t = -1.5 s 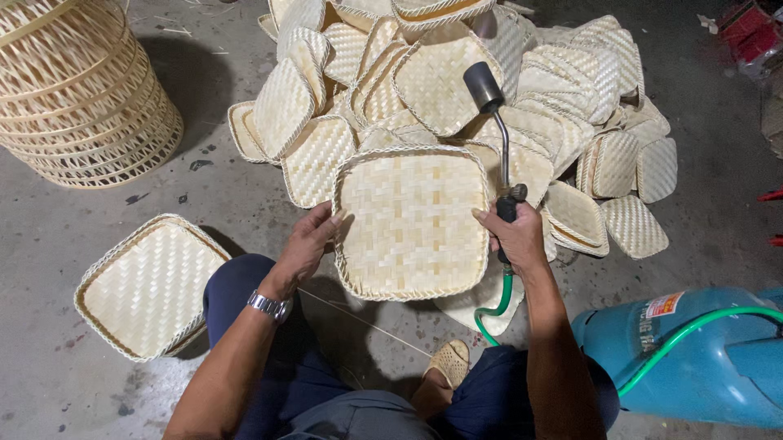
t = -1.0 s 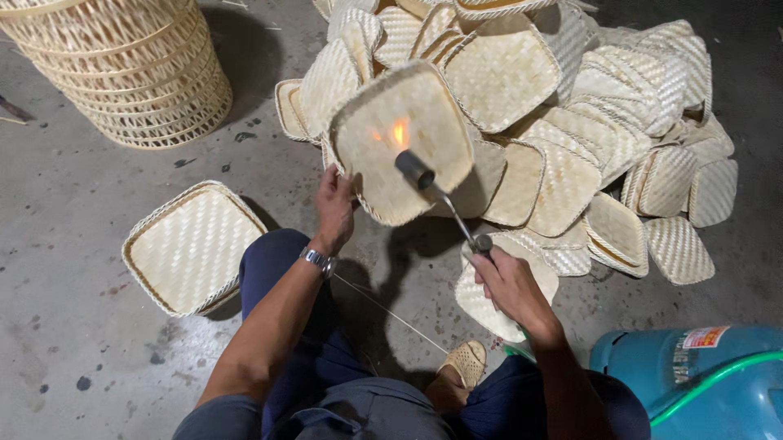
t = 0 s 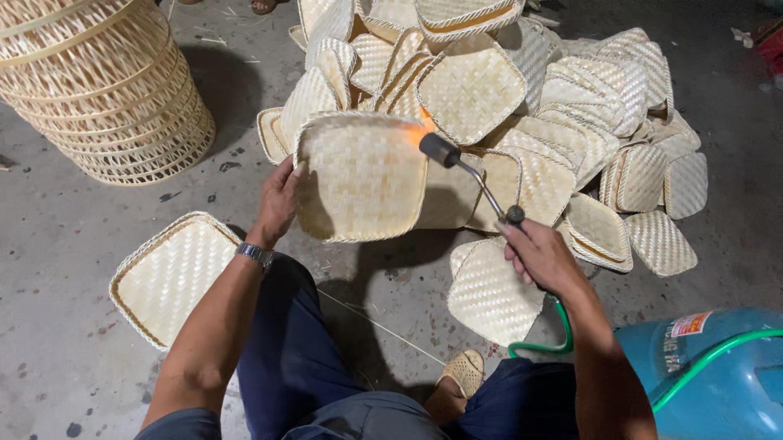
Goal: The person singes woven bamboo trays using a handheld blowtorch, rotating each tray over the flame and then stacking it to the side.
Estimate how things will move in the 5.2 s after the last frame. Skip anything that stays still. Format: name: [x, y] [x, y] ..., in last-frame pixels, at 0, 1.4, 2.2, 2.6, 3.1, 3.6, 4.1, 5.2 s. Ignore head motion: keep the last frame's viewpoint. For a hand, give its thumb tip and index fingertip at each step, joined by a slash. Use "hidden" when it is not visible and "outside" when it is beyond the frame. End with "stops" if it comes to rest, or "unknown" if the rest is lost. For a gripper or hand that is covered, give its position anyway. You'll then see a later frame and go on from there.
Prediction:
handheld gas blowtorch: [488, 196] [480, 199] [470, 216] [474, 210] [479, 212] [468, 231] [446, 214] [515, 180]
square woven bamboo tray: [361, 176] [412, 254] [367, 199] [360, 190] [350, 174] [334, 148] [366, 168] [408, 190]
left hand: [301, 170]/[306, 154] [409, 227]/[412, 226] [339, 183]/[342, 191] [314, 177]/[317, 181] [283, 167]/[297, 163] [264, 156]/[278, 137] [306, 166]/[316, 162] [326, 213]/[343, 194]
right hand: [503, 228]/[508, 251] [481, 229]/[483, 241] [485, 250]/[489, 274] [487, 245]/[494, 271] [494, 246]/[503, 273] [489, 266]/[499, 290] [466, 249]/[476, 272] [494, 218]/[493, 214]

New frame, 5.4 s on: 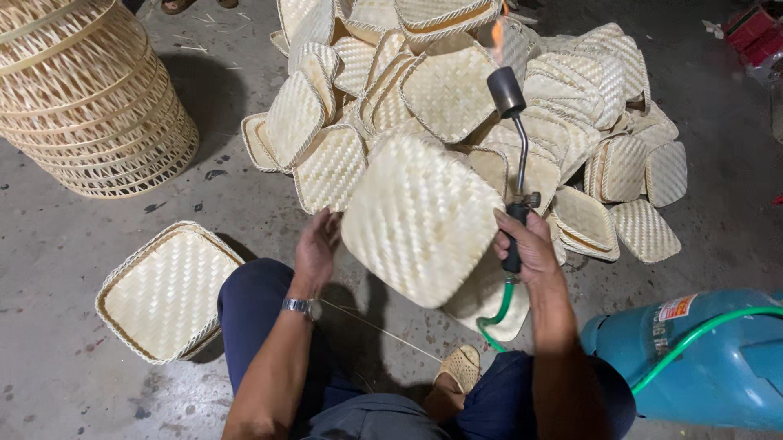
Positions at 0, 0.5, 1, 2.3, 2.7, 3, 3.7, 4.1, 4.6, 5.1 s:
handheld gas blowtorch: [521, 171] [523, 183] [427, 236] [451, 231] [473, 218] [480, 217] [449, 221] [425, 220] [481, 192] [485, 193]
square woven bamboo tray: [422, 220] [403, 217] [365, 170] [311, 139] [319, 135] [329, 142] [365, 164] [355, 147] [147, 208] [149, 281]
left hand: [314, 214]/[328, 202] [345, 195]/[350, 195] [314, 179]/[319, 176] [248, 175]/[257, 160] [246, 155]/[257, 143] [252, 141]/[263, 136] [311, 151]/[318, 149] [305, 143]/[314, 142] [194, 225]/[190, 216] [210, 298]/[211, 284]
right hand: [500, 216]/[505, 212] [516, 215]/[516, 227] [447, 272]/[458, 289] [467, 266]/[479, 287] [493, 256]/[500, 278] [499, 254]/[509, 278] [472, 254]/[484, 276] [445, 249]/[465, 262] [493, 225]/[500, 243] [495, 226]/[503, 243]

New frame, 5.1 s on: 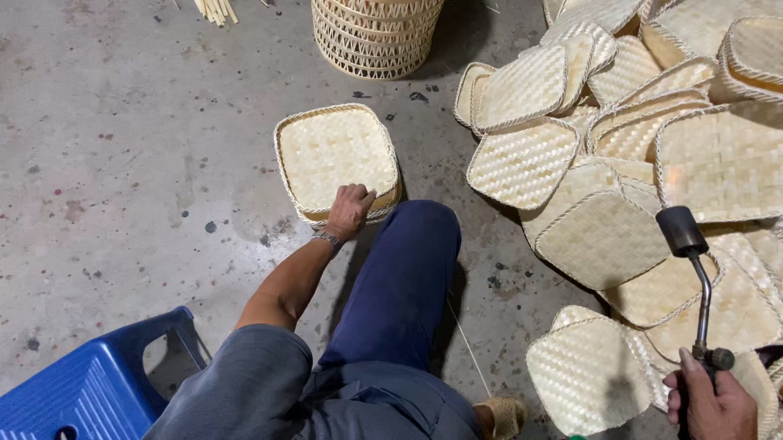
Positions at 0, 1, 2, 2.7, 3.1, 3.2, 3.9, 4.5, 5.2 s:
handheld gas blowtorch: [703, 315] [718, 324] [775, 354] [688, 329] [634, 315] [651, 315] [706, 334] [740, 326] [693, 293]
square woven bamboo tray: [522, 163] [522, 163] [512, 149] [542, 177] [566, 146] [571, 146] [607, 161] [610, 216] [606, 234]
left hand: [365, 202]/[374, 192] [310, 190]/[276, 188] [525, 198]/[521, 195] [519, 218]/[515, 212] [526, 202]/[516, 198] [526, 202]/[518, 197] [536, 194]/[542, 179] [541, 217]/[550, 204] [538, 227]/[540, 206]
right hand: [685, 355]/[675, 375] [704, 366]/[690, 389] [737, 402]/[711, 408] [676, 375]/[660, 394] [628, 365]/[620, 383] [633, 364]/[625, 382] [685, 375]/[670, 393] [716, 362]/[692, 383] [692, 342]/[670, 364]

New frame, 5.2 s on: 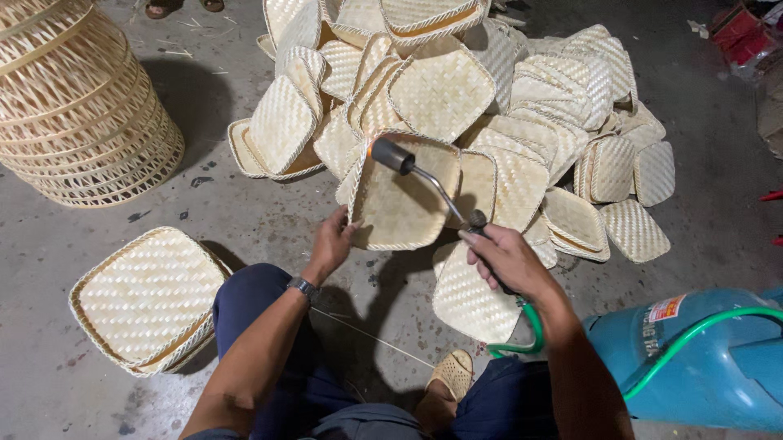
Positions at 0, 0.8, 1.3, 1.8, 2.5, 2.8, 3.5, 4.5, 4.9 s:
handheld gas blowtorch: [450, 202] [499, 212] [521, 200] [530, 181] [523, 187] [452, 230] [443, 227] [489, 214] [485, 226]
square woven bamboo tray: [403, 192] [390, 189] [412, 186] [428, 196] [433, 263] [397, 226] [389, 215] [368, 179] [357, 160]
left hand: [356, 222]/[347, 206] [339, 219]/[337, 204] [370, 232]/[372, 221] [397, 260]/[401, 253] [377, 234]/[377, 239] [352, 222]/[351, 224] [342, 218]/[344, 210] [314, 195]/[316, 188] [304, 187]/[308, 182]
right hand: [471, 233]/[475, 255] [508, 241]/[508, 259] [497, 240]/[502, 252] [495, 214]/[505, 227] [511, 226]/[517, 235] [477, 262]/[478, 278] [462, 261]/[468, 279] [503, 246]/[514, 268] [499, 257]/[514, 282]

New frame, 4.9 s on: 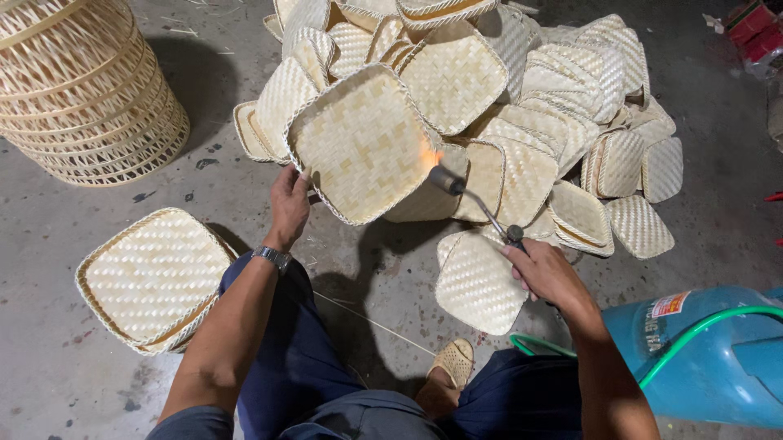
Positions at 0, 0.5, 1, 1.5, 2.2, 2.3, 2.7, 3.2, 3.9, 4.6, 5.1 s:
handheld gas blowtorch: [491, 215] [450, 229] [466, 180] [541, 168] [504, 178] [492, 183] [485, 198] [459, 218] [484, 208] [502, 205] [507, 204]
square woven bamboo tray: [362, 144] [358, 126] [387, 161] [411, 200] [431, 232] [424, 239] [408, 210] [365, 191] [349, 176] [343, 164] [351, 156]
left hand: [309, 170]/[312, 166] [315, 172]/[318, 165] [336, 189]/[340, 180] [349, 188]/[351, 175] [413, 201]/[401, 185] [440, 211]/[436, 208] [404, 203]/[403, 208] [344, 187]/[353, 197] [306, 167]/[312, 170] [271, 156]/[282, 160] [277, 156]/[289, 157]
right hand: [504, 247]/[517, 272] [466, 264]/[480, 286] [474, 216]/[478, 239] [513, 216]/[522, 218] [478, 228]/[492, 225] [467, 233]/[483, 232] [485, 236]/[485, 244] [475, 248]/[479, 273] [509, 240]/[506, 261] [525, 239]/[521, 260] [525, 240]/[528, 266]

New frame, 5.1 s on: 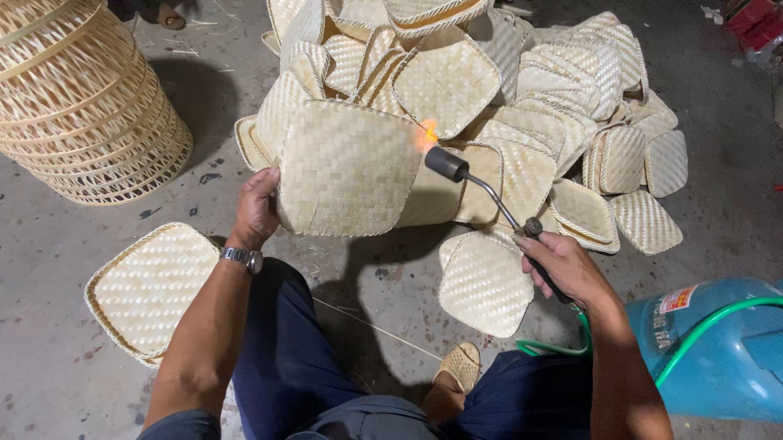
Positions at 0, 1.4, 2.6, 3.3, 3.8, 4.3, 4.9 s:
handheld gas blowtorch: [503, 207] [483, 213] [514, 178] [493, 179] [492, 209] [446, 219] [456, 227]
square woven bamboo tray: [349, 167] [353, 149] [397, 183] [464, 246] [395, 200] [382, 174] [346, 136]
left hand: [277, 171]/[289, 172] [289, 163]/[304, 153] [330, 214]/[349, 198] [454, 231]/[459, 182] [371, 203]/[373, 203] [331, 183]/[341, 195] [289, 166]/[306, 154]
right hand: [522, 242]/[527, 268] [501, 248]/[510, 273] [494, 211]/[492, 206] [489, 237]/[492, 222] [503, 245]/[505, 264] [459, 258]/[466, 278] [470, 266]/[472, 283]

